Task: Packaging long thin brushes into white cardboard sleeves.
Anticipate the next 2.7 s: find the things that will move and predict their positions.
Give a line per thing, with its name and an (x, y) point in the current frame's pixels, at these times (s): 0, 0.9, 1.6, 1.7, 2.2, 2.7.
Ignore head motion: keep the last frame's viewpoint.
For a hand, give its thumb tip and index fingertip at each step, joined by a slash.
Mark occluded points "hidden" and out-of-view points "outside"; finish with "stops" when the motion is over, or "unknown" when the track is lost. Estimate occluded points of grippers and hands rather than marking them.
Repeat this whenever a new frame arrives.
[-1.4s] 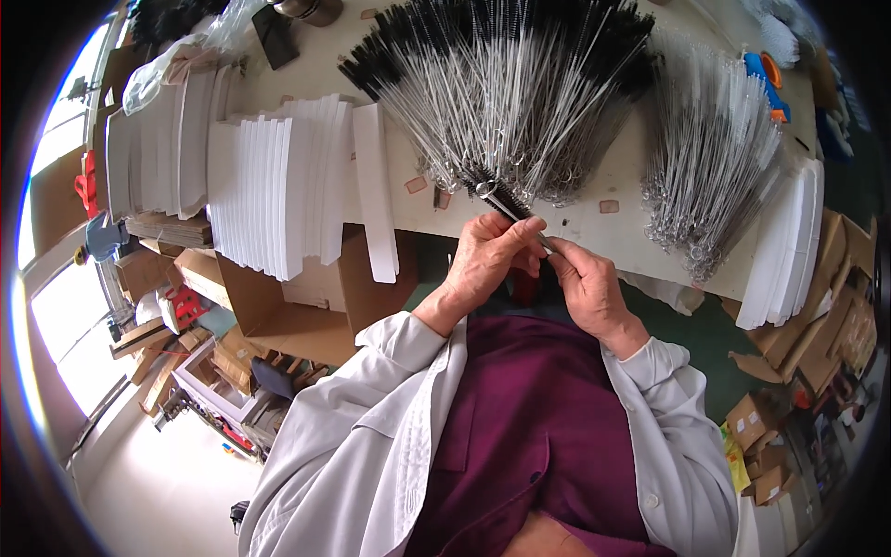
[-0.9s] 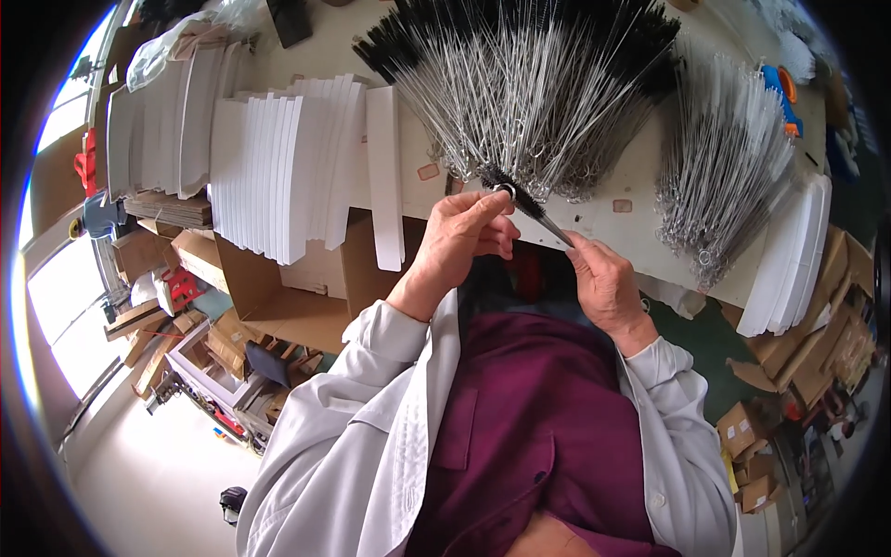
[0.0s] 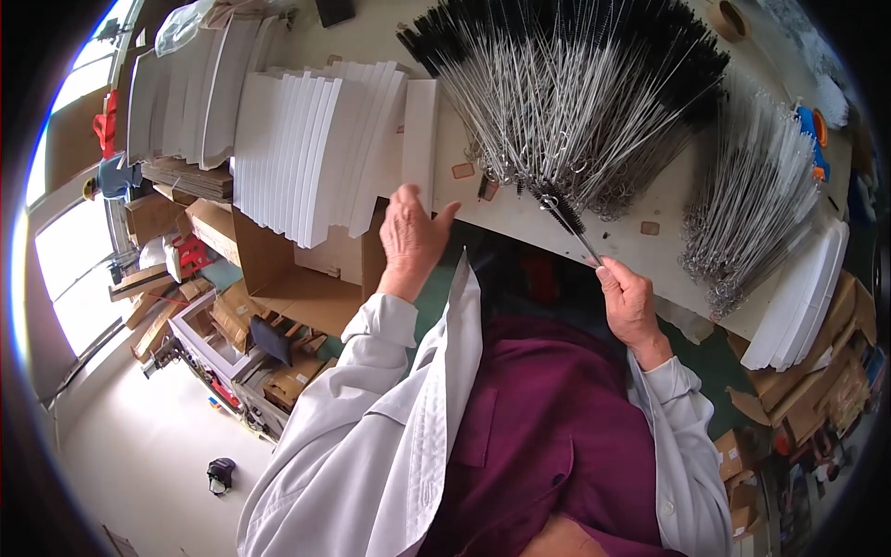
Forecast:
small bunch of long thin wire brushes: (579, 238) (535, 267) (550, 265) (558, 262) (581, 256) hidden
long white cardboard sleeve: (419, 143) (381, 134) (438, 156) (462, 166) (464, 161) (517, 187)
left hand: (453, 205)/(419, 191) (425, 146)/(449, 131) (500, 180)/(518, 170) (517, 191)/(536, 186) (504, 160)/(525, 161) (578, 246)/(592, 249)
right hand: (599, 268)/(595, 258) (576, 306)/(562, 301) (579, 295)/(562, 293) (574, 283)/(558, 280) (588, 301)/(602, 279) (584, 251)/(579, 246)

